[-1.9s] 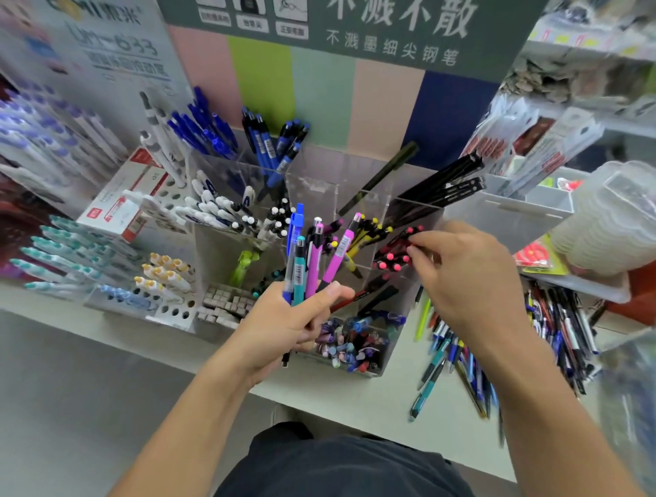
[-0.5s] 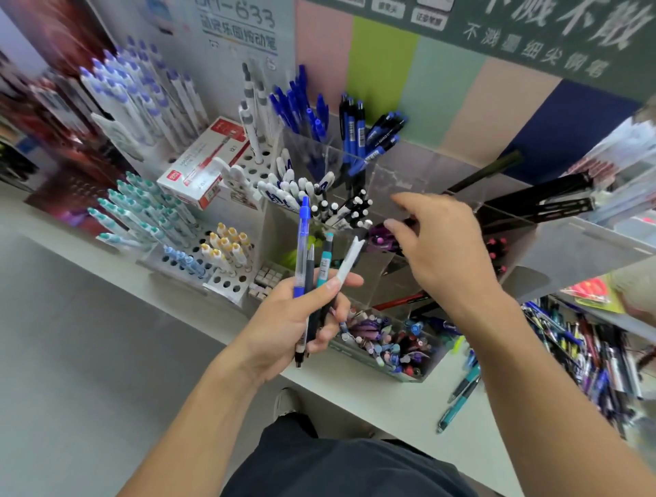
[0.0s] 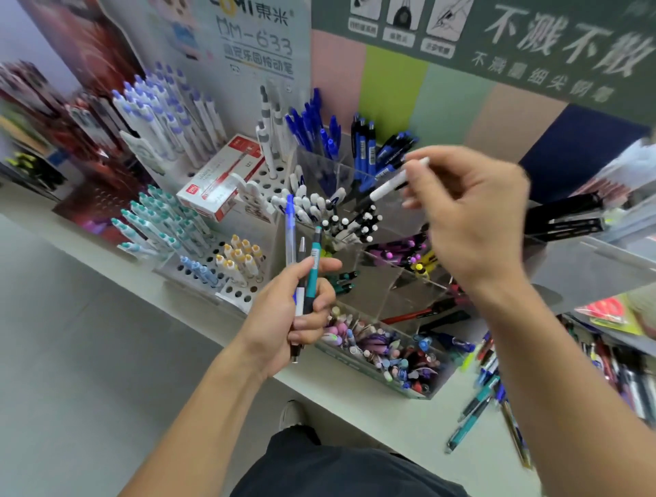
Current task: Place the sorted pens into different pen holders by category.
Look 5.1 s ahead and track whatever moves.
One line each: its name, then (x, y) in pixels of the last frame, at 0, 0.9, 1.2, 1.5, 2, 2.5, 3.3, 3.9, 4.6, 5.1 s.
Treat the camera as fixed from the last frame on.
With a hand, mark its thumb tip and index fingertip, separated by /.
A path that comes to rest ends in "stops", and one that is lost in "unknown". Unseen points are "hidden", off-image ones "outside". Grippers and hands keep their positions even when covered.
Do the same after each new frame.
blue and clear pen: (290, 238) (261, 254) (264, 230) (244, 223) (263, 261) (273, 264) (372, 265) (369, 110) hidden hidden
teal and black pen: (313, 272) (271, 253) (282, 243) (276, 238) (291, 269) (304, 283) hidden hidden hidden hidden
white pen with black grip: (299, 299) (296, 302) (314, 275) (393, 197) (372, 199) hidden hidden hidden hidden hidden
left hand: (316, 261)/(340, 269) (308, 273)/(295, 270) (311, 244)/(312, 256) (277, 239)/(297, 236) (285, 283)/(291, 280) (297, 290)/(314, 290) (348, 272)/(358, 291) (318, 182)/(298, 152) (524, 312)/(526, 312) (484, 425)/(455, 400)
right hand: (415, 161)/(411, 154) (325, 233)/(350, 233) (327, 308)/(330, 314) (423, 204)/(413, 206) (392, 182)/(380, 184) (342, 214)/(352, 219) (394, 244)/(380, 256) (390, 85)/(378, 89) (622, 286)/(605, 288) (516, 385)/(526, 393)

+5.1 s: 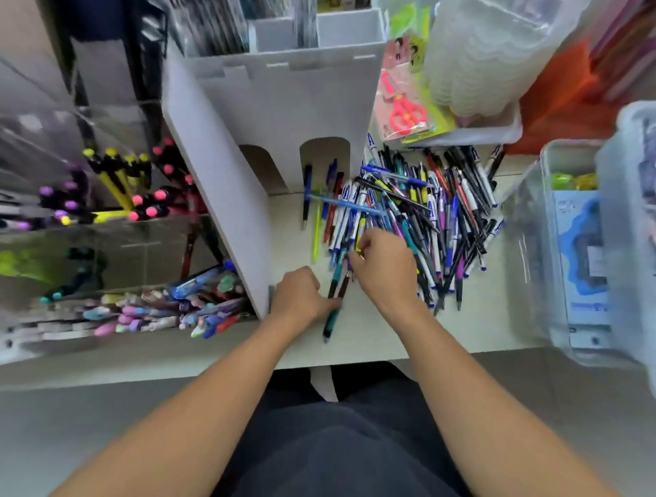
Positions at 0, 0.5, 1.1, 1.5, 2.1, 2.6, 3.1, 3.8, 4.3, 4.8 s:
teal and black pen: hidden hidden hidden hidden (354, 275) (354, 275) (384, 263) (481, 182) (119, 153) outside
teal and black pen: (333, 313) (320, 271) (314, 275) (302, 280) (310, 271) (325, 291) (325, 288) (266, 344) outside outside
blue and clear pen: hidden hidden hidden hidden hidden hidden hidden (336, 133) outside outside
blue and clear pen: hidden hidden hidden hidden hidden hidden hidden (298, 256) outside outside
pair of white pens with blue clips: hidden hidden hidden (333, 194) (327, 199) (319, 216) (308, 217) (293, 177) outside outside
lime green pen: (317, 231) (317, 231) hidden hidden hidden hidden hidden (314, 185) outside outside
slim black pen: hidden hidden hidden hidden hidden (332, 223) (324, 227) (330, 209) outside outside
light blue pen: (346, 204) (347, 216) (335, 256) (321, 216) (321, 259) (330, 269) (321, 268) (278, 306) outside outside
red pen with black cap: (333, 208) (333, 208) (333, 208) (328, 180) (317, 197) hidden hidden hidden hidden hidden
left hand: (344, 300)/(316, 292) (320, 263)/(318, 267) (354, 231)/(302, 200) (321, 225)/(301, 209) (330, 236)/(325, 236) (337, 255)/(333, 255) (331, 250)/(330, 255) (320, 274)/(330, 258) outside outside
right hand: (351, 251)/(363, 253) (353, 233)/(366, 248) (368, 242)/(369, 247) (350, 256)/(354, 257) (371, 192)/(366, 166) (373, 241)/(369, 231) (391, 264)/(386, 285) (468, 163)/(472, 183) outside outside

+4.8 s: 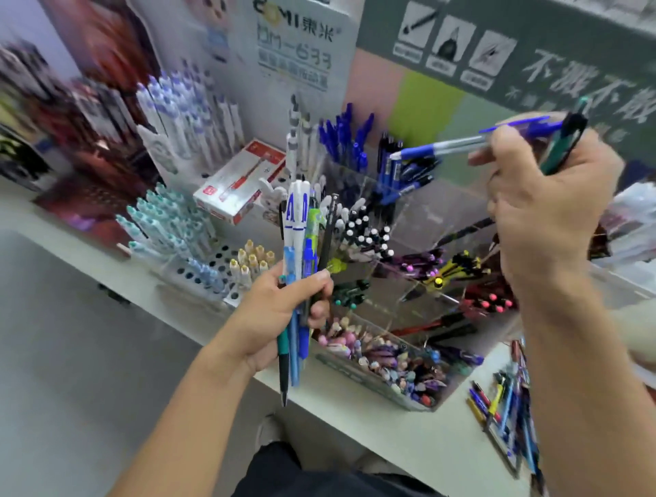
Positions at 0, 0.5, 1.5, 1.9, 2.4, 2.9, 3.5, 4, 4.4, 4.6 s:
teal and black pen: (559, 152) (403, 114) (471, 77) (390, 119) (412, 226) (400, 229) (382, 175) (360, 196) (368, 215) (411, 185)
teal and black pen: (283, 346) (299, 327) (300, 335) (284, 357) (336, 358) (321, 344) (279, 346) (271, 344) (290, 347) (294, 342)
blue and clear pen: (472, 141) (363, 137) hidden hidden hidden hidden hidden hidden hidden hidden
blue and clear pen: (308, 277) (323, 261) (407, 102) (364, 144) hidden hidden hidden hidden hidden hidden
pair of white pens with blue clips: (296, 225) (299, 211) (292, 216) (313, 233) (385, 241) (368, 240) (352, 180) (338, 213) hidden hidden
white pen with blue clip: hidden (315, 221) (312, 235) (327, 255) hidden hidden hidden hidden (326, 253) (344, 225)
lime green pen: (313, 227) (321, 204) (308, 217) (333, 238) (346, 234) (360, 230) (307, 240) (305, 243) (335, 222) (321, 237)
slim black pen: (327, 236) (340, 218) (323, 222) (345, 248) hidden hidden (321, 237) (322, 237) (312, 234) (307, 232)
light blue pen: hidden hidden hidden hidden (369, 238) (348, 234) (293, 227) (293, 228) (320, 224) (307, 217)
light blue pen: (293, 318) (307, 300) (303, 310) (296, 327) (350, 325) (332, 315) (287, 321) (281, 316) (301, 316) (300, 310)
white pen with black grip: hidden hidden hidden hidden (361, 237) (333, 232) (277, 233) (274, 229) (301, 227) (289, 227)
red pen with black cap: hidden hidden (277, 190) (308, 197) (360, 209) (331, 198) (283, 208) (282, 204) (311, 202) (293, 197)
left hand: (334, 274)/(319, 279) (345, 258)/(337, 261) (325, 257)/(321, 256) (329, 283)/(328, 275) (384, 285)/(382, 265) (364, 278)/(364, 256) (312, 273)/(311, 263) (309, 271)/(307, 251) (336, 270)/(333, 241) (329, 267)/(324, 259)
right hand: (503, 122)/(491, 137) (365, 122)/(395, 141) (430, 70)/(441, 68) (365, 124)/(381, 132) (384, 232)/(399, 239) (369, 223)/(380, 235) (354, 168)/(360, 167) (348, 193)/(362, 217) (331, 230)/(346, 246) (361, 187)/(367, 205)

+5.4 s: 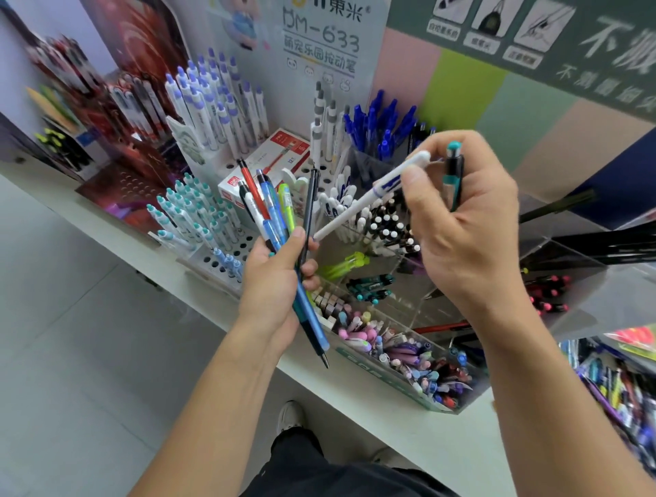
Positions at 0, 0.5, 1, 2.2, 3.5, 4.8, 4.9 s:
teal and black pen: (452, 182) (379, 182) (377, 211) (361, 276) (637, 245) (495, 218) (512, 220)
teal and black pen: (302, 313) (296, 336) (295, 348) (287, 345) (437, 358) (367, 334) (368, 331)
lime green pen: (288, 213) (314, 232) (328, 244) (344, 271) hidden hidden hidden
slim black pen: (309, 217) (330, 242) (335, 269) (318, 254) hidden hidden hidden
light blue pen: (274, 210) (300, 219) (315, 239) (291, 237) (525, 261) (442, 240) (460, 244)
light blue pen: (297, 287) (299, 305) (302, 319) (290, 316) (468, 335) (389, 303) (391, 302)
white pen with black grip: (256, 217) (277, 222) (293, 229) (272, 242) (505, 241) (397, 208) (394, 207)
red pen with black cap: (254, 193) (283, 196) (306, 209) (278, 217) (553, 215) (411, 185) (404, 177)
left hand: (303, 229)/(301, 227) (320, 254)/(320, 236) (327, 267)/(331, 257) (311, 272)/(310, 262) (516, 294)/(531, 304) (428, 249)/(411, 262) (431, 252)/(414, 262)
right hand: (411, 161)/(413, 171) (376, 185)/(383, 198) (340, 216)/(343, 226) (349, 274)/(352, 280) (582, 218)/(565, 254) (437, 217)/(441, 239) (471, 203)/(473, 233)

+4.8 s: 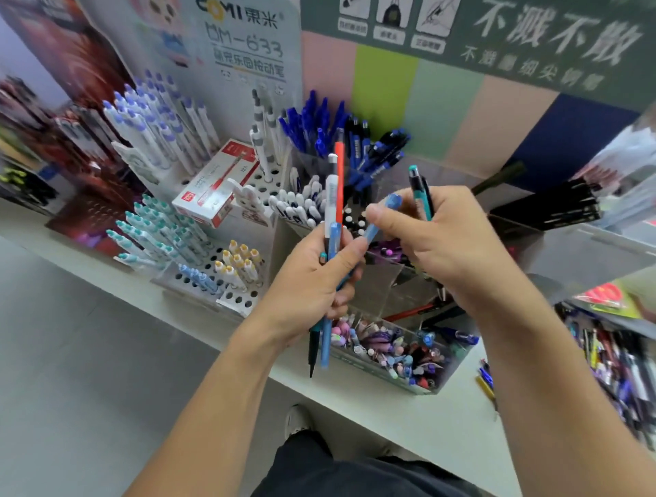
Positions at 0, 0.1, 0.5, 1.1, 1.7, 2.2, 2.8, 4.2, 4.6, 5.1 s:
teal and black pen: (422, 200) (441, 200) (385, 218) (459, 195) (436, 267) (399, 288) (425, 258) hidden hidden hidden
teal and black pen: (316, 328) (318, 324) (287, 326) (269, 331) (273, 354) (282, 351) (266, 350) (353, 285) hidden hidden
light blue pen: (371, 227) (388, 229) (364, 283) (393, 257) (401, 272) (373, 296) (387, 295) stops
light blue pen: (330, 295) (332, 294) (309, 294) (355, 243) (388, 269) (365, 291) (377, 294) stops
white pen with black grip: (330, 203) (328, 202) (320, 209) (265, 223) (309, 245) (317, 245) (284, 247) (274, 259) (310, 272) (374, 218)
red pen with black cap: (339, 179) (334, 172) (320, 162) (275, 188) (320, 229) (328, 227) (301, 232) (294, 246) (340, 240) (229, 224)
left hand: (364, 238)/(352, 253) (370, 241)/(356, 253) (339, 276)/(356, 234) (320, 255)/(312, 259) (323, 269)/(323, 284) (325, 270)/(325, 289) (293, 276)/(304, 271) (285, 278)/(299, 283) (312, 289)/(311, 288) (237, 254)/(253, 267)
right hand: (368, 207)/(379, 227) (400, 189)/(410, 217) (345, 238)/(352, 248) (410, 203)/(408, 212) (412, 251)/(410, 252) (382, 278)/(382, 283) (454, 223)/(417, 252) (337, 277)/(341, 273) (334, 243)/(336, 259) (413, 206)/(410, 195)

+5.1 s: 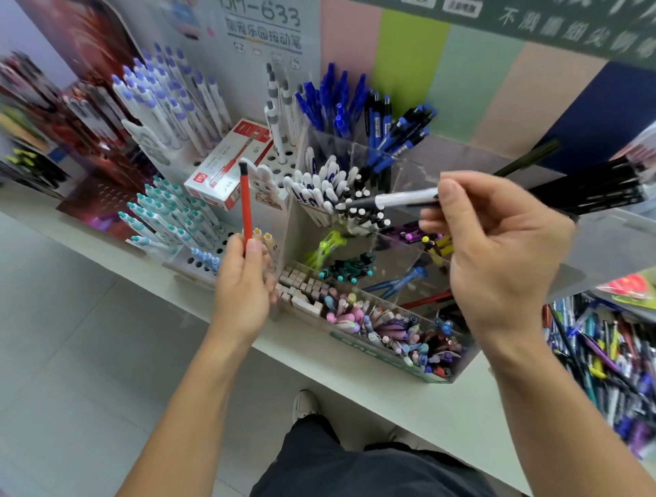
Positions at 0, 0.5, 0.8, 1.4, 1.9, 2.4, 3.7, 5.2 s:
white pen with black grip: (400, 199) (374, 189) (373, 195) hidden hidden hidden hidden hidden
red pen with black cap: (246, 205) (318, 194) (346, 187) (490, 233) (442, 302) (462, 308) hidden hidden
pile of assorted pens: (600, 359) (600, 359) (600, 359) (600, 359) (600, 359) (600, 359) outside outside
left hand: (253, 236)/(270, 251) (312, 233)/(337, 230) (339, 223)/(347, 221) (445, 250)/(458, 237) (410, 276)/(412, 271) (625, 391)/(622, 386) (555, 379)/(502, 332) (546, 379)/(507, 344)
right hand: (443, 186)/(440, 175) (381, 164)/(389, 163) (377, 173)/(380, 178) (535, 210)/(518, 214) (456, 294)/(453, 288) (615, 374)/(621, 384) (611, 330)/(639, 322) (639, 357)/outside

